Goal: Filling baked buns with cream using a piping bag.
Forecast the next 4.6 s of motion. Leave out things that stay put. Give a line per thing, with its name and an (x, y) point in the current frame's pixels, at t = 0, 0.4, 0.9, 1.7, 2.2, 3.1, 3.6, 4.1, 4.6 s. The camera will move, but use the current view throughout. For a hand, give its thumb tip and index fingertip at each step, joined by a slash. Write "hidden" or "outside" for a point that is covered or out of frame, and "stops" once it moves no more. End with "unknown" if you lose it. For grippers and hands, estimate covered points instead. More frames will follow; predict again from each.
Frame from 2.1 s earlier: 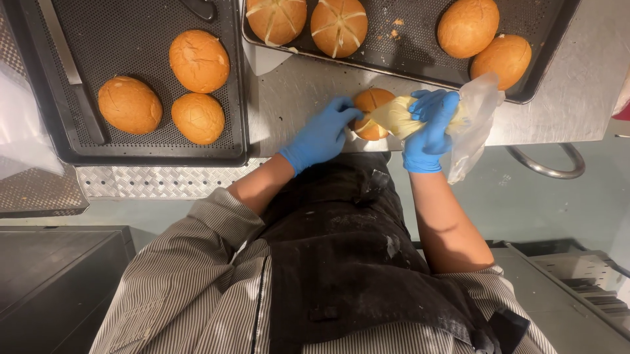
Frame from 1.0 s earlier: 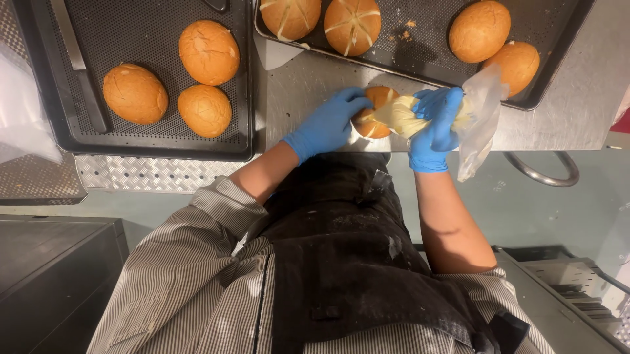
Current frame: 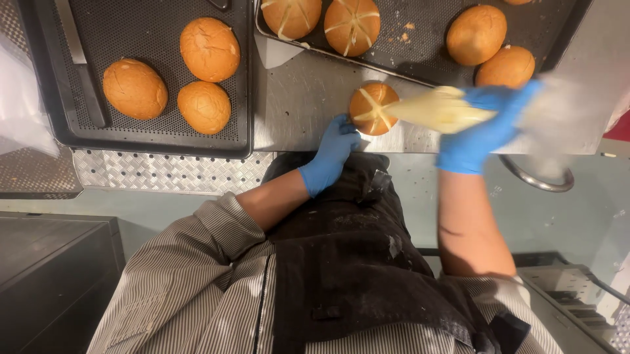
piping bag of cream: (453, 110) (529, 137) (622, 124) outside (582, 111) (447, 115) stops
round golden bun: (374, 108) (378, 106) (413, 60) (414, 40) stops
round golden bun: (476, 34) (476, 34) (476, 34) (497, 36) (383, 123) (379, 120) (385, 141) (391, 152) (389, 167)
left hand: (357, 138)/(354, 117) (371, 125)/(366, 116) (398, 72)/(391, 57) (471, 66)/(499, 11) (386, 149)/(374, 102) (380, 151)/(359, 85) (378, 119)/(379, 103) (373, 127)/(380, 116) (387, 136)/(391, 129)
right hand: (529, 96)/(504, 102) (595, 136)/(560, 117) outside outside outside/(608, 90) (444, 113)/(416, 105) (430, 116)/(407, 105) (438, 131)/(422, 114) (424, 145)/(412, 125)

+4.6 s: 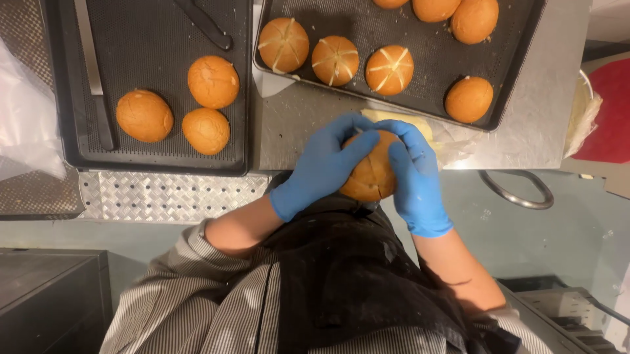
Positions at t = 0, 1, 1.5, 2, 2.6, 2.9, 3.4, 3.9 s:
piping bag of cream: (415, 128) (410, 129) (446, 139) (398, 126) (364, 121) (362, 126) (355, 126) (362, 124)
round golden bun: (371, 165) (324, 139) (313, 132) (316, 130) stops
left hand: (368, 137)/(371, 133) (313, 118)/(314, 126) (308, 163)/(303, 133) (311, 159)/(306, 134) (314, 164)/(303, 141) (313, 167)/(304, 153) (313, 170)/(304, 157) (297, 145)/(313, 123)
right hand: (398, 142)/(388, 127) (438, 125)/(426, 125) (484, 137)/(458, 119) (427, 113)/(414, 111) (360, 112)/(351, 113) (370, 109)/(356, 129) (361, 106)/(351, 126) (366, 105)/(356, 123)

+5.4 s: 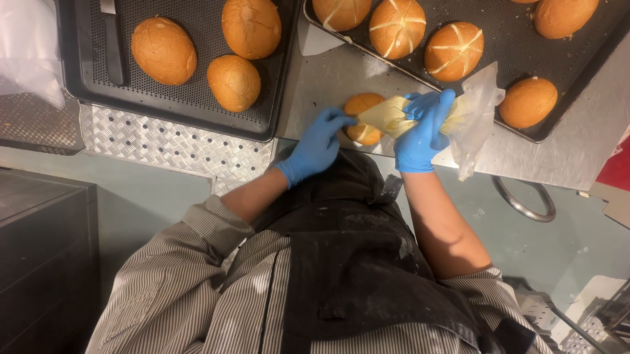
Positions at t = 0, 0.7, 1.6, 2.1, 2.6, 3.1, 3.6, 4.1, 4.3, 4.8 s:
piping bag of cream: (423, 116) (421, 117) (421, 116) (429, 119) (427, 120) (429, 120) (424, 116) (424, 113) (461, 110) (515, 155)
round golden bun: (365, 118) (369, 116) (373, 116) (379, 114) (379, 115) (376, 114) (376, 110) (374, 112) (378, 113) (390, 113)
left hand: (331, 138)/(351, 122) (339, 122)/(361, 103) (344, 119)/(369, 96) (343, 148)/(361, 125) (353, 119)/(377, 103) (347, 137)/(365, 105) (344, 142)/(349, 121) (353, 136)/(350, 115) (360, 134)/(356, 115) (376, 130)/(369, 121)
right hand: (446, 94)/(424, 108) (438, 93)/(421, 105) (444, 94)/(424, 108) (451, 97)/(430, 110) (451, 99)/(433, 112) (444, 101)/(427, 113) (439, 96)/(422, 107) (443, 90)/(424, 102) (514, 87)/(489, 101) (566, 146)/(538, 145)

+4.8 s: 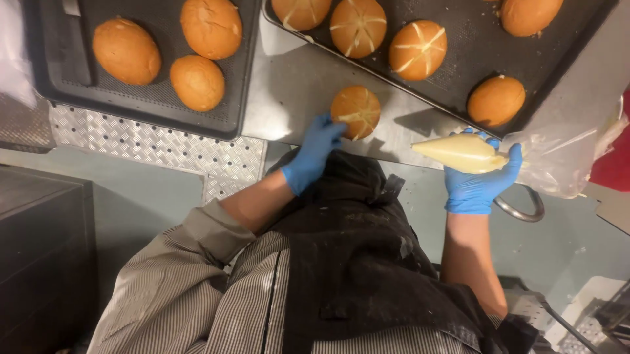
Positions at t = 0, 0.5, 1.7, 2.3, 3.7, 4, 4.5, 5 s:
piping bag of cream: (474, 154) (505, 136) (415, 136) (429, 136) outside outside (620, 177) (513, 159)
round golden bun: (355, 112) (361, 123) (357, 119) (360, 121) (463, 72) stops
round golden bun: (495, 100) (495, 100) (495, 100) (495, 100) (495, 100) (494, 99) (419, 136) (365, 128)
left hand: (344, 129)/(339, 120) (322, 147)/(337, 124) (320, 155)/(342, 133) (335, 152)/(336, 128) (479, 119)/(468, 104) (508, 109)/(531, 80) (426, 154)/(435, 116) (349, 157)/(354, 131)
right hand: (522, 146)/(495, 144) (562, 124)/(529, 127) (430, 123)/(410, 135) (467, 121)/(447, 131) outside outside outside (563, 156)/(531, 163)

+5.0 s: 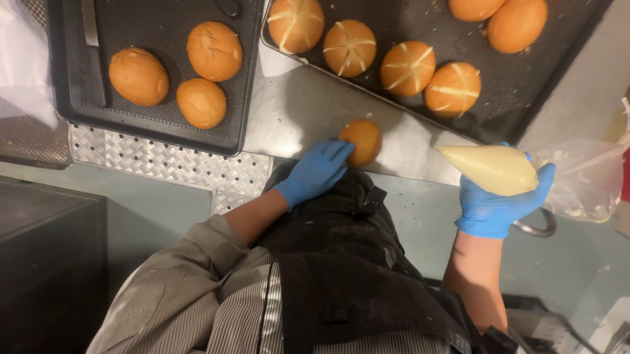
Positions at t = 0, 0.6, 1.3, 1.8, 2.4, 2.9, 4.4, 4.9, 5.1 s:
piping bag of cream: (504, 170) (438, 174) (414, 168) (406, 157) (415, 160) (410, 159) (410, 158) (401, 154) (401, 152)
left hand: (345, 169)/(348, 144) (346, 162)/(358, 135) (347, 177)/(354, 143) (339, 176)/(343, 152) (338, 145)/(362, 134) (324, 166)/(348, 150) (349, 141)/(371, 133) (320, 153)/(338, 139) (320, 147)/(335, 129)
right hand: (554, 167)/(522, 174) (482, 171)/(454, 172) (425, 160)/(408, 159) (429, 148)/(405, 159) (435, 151)/(414, 160) (425, 145)/(408, 154) (426, 140)/(414, 147) (415, 136)/(401, 145) (415, 135)/(400, 146)

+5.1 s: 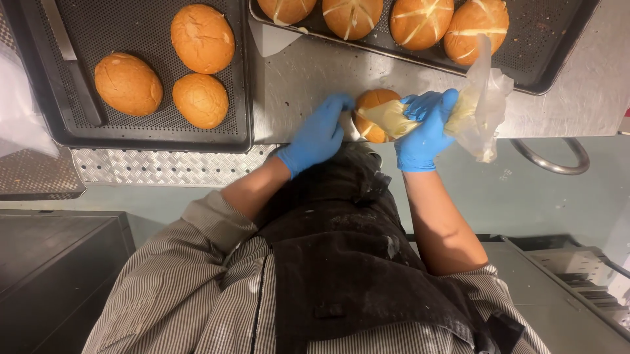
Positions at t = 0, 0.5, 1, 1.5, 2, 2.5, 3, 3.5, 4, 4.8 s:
piping bag of cream: (433, 116) (435, 122) (429, 120) (427, 120) (428, 124) (421, 121) (422, 123) (550, 146) outside outside
round golden bun: (378, 115) (379, 115) (375, 111) (374, 113) (372, 111) (369, 109) (370, 111) (380, 114) (514, 66) (556, 55)
left hand: (339, 127)/(353, 104) (353, 114)/(375, 105) (341, 135)/(359, 119) (348, 107)/(371, 89) (342, 131)/(361, 110) (344, 136)/(341, 109) (346, 129)/(347, 110) (369, 125)/(370, 113) (498, 60)/(502, 36) outside
right hand: (447, 94)/(431, 109) (443, 101)/(431, 116) (442, 102)/(423, 117) (443, 98)/(428, 109) (441, 107)/(423, 120) (434, 103)/(416, 113) (443, 102)/(424, 114) (623, 151)/(576, 129) outside outside

